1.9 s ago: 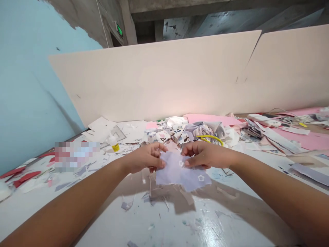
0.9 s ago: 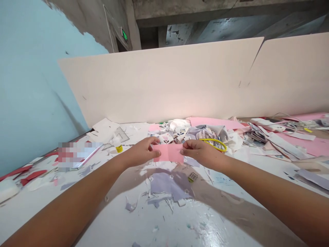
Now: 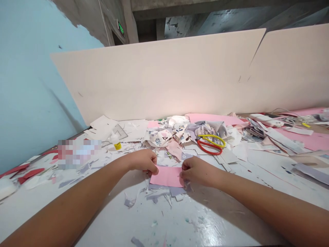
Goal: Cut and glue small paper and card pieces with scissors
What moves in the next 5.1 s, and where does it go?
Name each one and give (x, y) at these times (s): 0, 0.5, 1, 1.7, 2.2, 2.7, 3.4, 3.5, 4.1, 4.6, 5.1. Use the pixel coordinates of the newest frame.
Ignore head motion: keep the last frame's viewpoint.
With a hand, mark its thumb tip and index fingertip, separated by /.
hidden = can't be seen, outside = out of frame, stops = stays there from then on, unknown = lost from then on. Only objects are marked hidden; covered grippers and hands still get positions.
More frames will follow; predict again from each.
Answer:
lavender flower-print fabric piece: (169, 188) (169, 188) (169, 188) (168, 183) (168, 183) (173, 157) (174, 161) (174, 161) (173, 161) (172, 158) (172, 158)
pink rectangular card: (168, 176) (167, 175) (169, 177) (167, 179) (168, 179) (173, 158) (174, 156) (174, 156) (172, 156) (170, 152) (169, 152)
left hand: (156, 173)/(152, 168) (156, 170)/(152, 164) (158, 173)/(154, 167) (159, 176)/(160, 168) (158, 176)/(159, 169) (168, 154)/(161, 149) (168, 154)/(164, 149) (168, 154)/(164, 149) (168, 156)/(165, 153) (167, 153)/(161, 150) (167, 154)/(161, 151)
right hand: (185, 176)/(188, 177) (184, 172)/(186, 172) (183, 163)/(186, 170) (181, 174)/(178, 174) (181, 173)/(179, 173) (183, 151)/(185, 153) (183, 158)/(186, 152) (183, 157)/(185, 152) (182, 156)/(186, 152) (203, 146)/(201, 140) (202, 146)/(200, 141)

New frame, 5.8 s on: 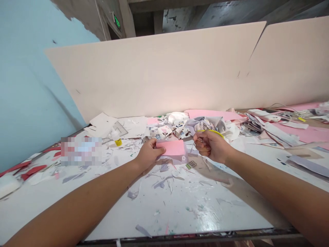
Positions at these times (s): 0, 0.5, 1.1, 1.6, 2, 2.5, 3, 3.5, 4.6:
pink rectangular card: (170, 148) (171, 147) (174, 147) (175, 148) (176, 149) (174, 150) (175, 151) (173, 152) (176, 151)
left hand: (167, 149)/(162, 146) (167, 148)/(163, 145) (169, 149)/(165, 145) (170, 149)/(165, 146) (171, 152)/(166, 146) (170, 153)/(165, 146) (171, 154)/(169, 145) (170, 155)/(172, 146) (173, 157)/(174, 147)
right hand: (199, 136)/(198, 140) (195, 138)/(189, 138) (183, 142)/(184, 148) (182, 147)/(186, 144) (182, 150)/(184, 144) (181, 150)/(183, 145) (182, 149)/(184, 144) (182, 147)/(188, 146) (184, 143)/(188, 145)

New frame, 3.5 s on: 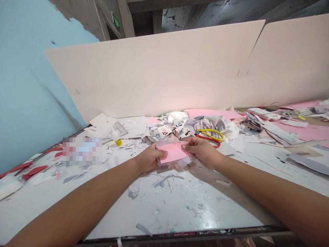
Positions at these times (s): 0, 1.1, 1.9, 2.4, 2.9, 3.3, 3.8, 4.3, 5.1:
lavender flower-print fabric piece: (174, 153) (177, 152) (173, 151) (173, 159) (169, 156) (168, 155) (166, 153) (164, 126) (180, 127)
pink rectangular card: (173, 152) (176, 151) (172, 149) (172, 158) (167, 154) (167, 154) (165, 152) (162, 126) (178, 127)
scissors with red and yellow handles: (204, 136) (204, 136) (204, 136) (204, 136) (203, 135) (209, 127) (216, 115) (203, 140) (202, 143)
left hand: (170, 155)/(172, 145) (173, 156)/(174, 147) (176, 148)/(173, 149) (176, 154)/(176, 151) (170, 152)/(170, 149) (170, 152)/(170, 149) (168, 150)/(167, 147) (164, 122)/(163, 123) (177, 123)/(176, 124)
right hand: (182, 146)/(187, 145) (184, 142)/(187, 144) (176, 137)/(178, 137) (173, 146)/(177, 144) (204, 138)/(205, 137) (210, 132)/(213, 129) (216, 122)/(218, 123) (200, 138)/(201, 148) (198, 141)/(198, 154)

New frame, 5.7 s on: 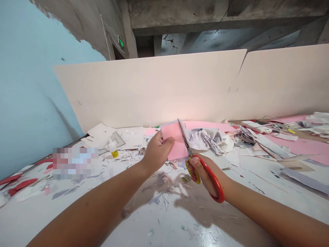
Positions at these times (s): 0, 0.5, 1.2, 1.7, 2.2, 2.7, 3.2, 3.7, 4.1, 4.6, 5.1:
lavender flower-print fabric piece: (174, 141) (175, 141) (174, 140) (173, 140) (176, 145) (177, 147) (178, 147) (177, 147) (177, 147) (180, 181) (183, 162)
pink rectangular card: (174, 141) (174, 141) (173, 141) (172, 140) (176, 145) (177, 146) (177, 146) (177, 146) (177, 146) (182, 177) (184, 161)
scissors with red and yellow handles: (193, 159) (193, 160) (193, 160) (192, 161) (195, 161) (196, 162) (197, 161) (196, 161) (196, 161) (199, 151) (207, 145)
left hand: (173, 138)/(173, 137) (174, 137)/(175, 138) (173, 137)/(173, 136) (172, 137)/(170, 133) (177, 142)/(177, 137) (177, 143)/(177, 138) (178, 143)/(178, 139) (177, 143)/(177, 137) (177, 143)/(177, 136) (183, 174)/(186, 170) (179, 166)/(179, 159)
right hand: (191, 156)/(196, 173) (192, 158)/(197, 175) (190, 159)/(196, 175) (192, 163)/(187, 172) (195, 158)/(188, 169) (197, 158)/(195, 176) (197, 158)/(197, 176) (195, 157)/(199, 177) (193, 158)/(198, 177) (189, 164)/(202, 166) (193, 155)/(204, 157)

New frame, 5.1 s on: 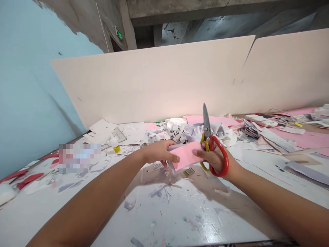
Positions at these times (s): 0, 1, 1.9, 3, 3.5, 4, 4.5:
lavender flower-print fabric piece: (185, 156) (185, 147) (185, 149) (185, 162) (187, 151) (190, 158) (188, 156)
pink rectangular card: (186, 155) (185, 145) (185, 148) (187, 159) (188, 150) (190, 159) (188, 156)
scissors with red and yellow handles: (210, 139) (214, 139) (213, 139) (201, 145) (205, 140) (207, 138) (210, 136)
left hand: (181, 160)/(181, 153) (178, 146)/(172, 142) (179, 149)/(167, 146) (182, 150)/(178, 141) (189, 149)/(180, 143) (191, 157)/(185, 146) (189, 162)/(184, 148)
right hand: (195, 150)/(206, 151) (197, 147)/(208, 146) (198, 148)/(207, 150) (191, 162)/(206, 161) (191, 153)/(203, 153) unknown

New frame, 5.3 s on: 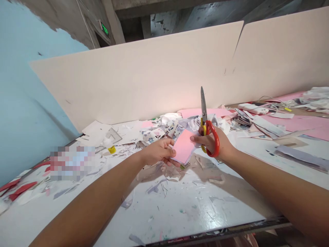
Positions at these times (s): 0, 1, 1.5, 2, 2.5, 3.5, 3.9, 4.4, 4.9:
lavender flower-print fabric piece: (184, 148) (164, 133) (161, 128) (165, 130) stops
pink rectangular card: (184, 147) (163, 134) (161, 130) (166, 134) stops
scissors with red and yellow handles: (207, 123) (198, 133) (187, 146) (187, 147) (187, 147) (186, 148) stops
left hand: (180, 153)/(178, 150) (167, 131)/(166, 130) (162, 125)/(160, 130) (166, 129)/(163, 135) (163, 127)/(161, 128) (165, 128)/(163, 126) (165, 128)/(161, 129) (164, 127)/(163, 128) (162, 126)/(164, 127)
right hand: (192, 138)/(202, 135) (192, 133)/(191, 140) (181, 151)/(187, 155) (182, 149)/(190, 157) (181, 151)/(189, 157) (182, 151)/(186, 158) (182, 151)/(187, 160) (181, 150)/(187, 161) (182, 151)/(188, 163)

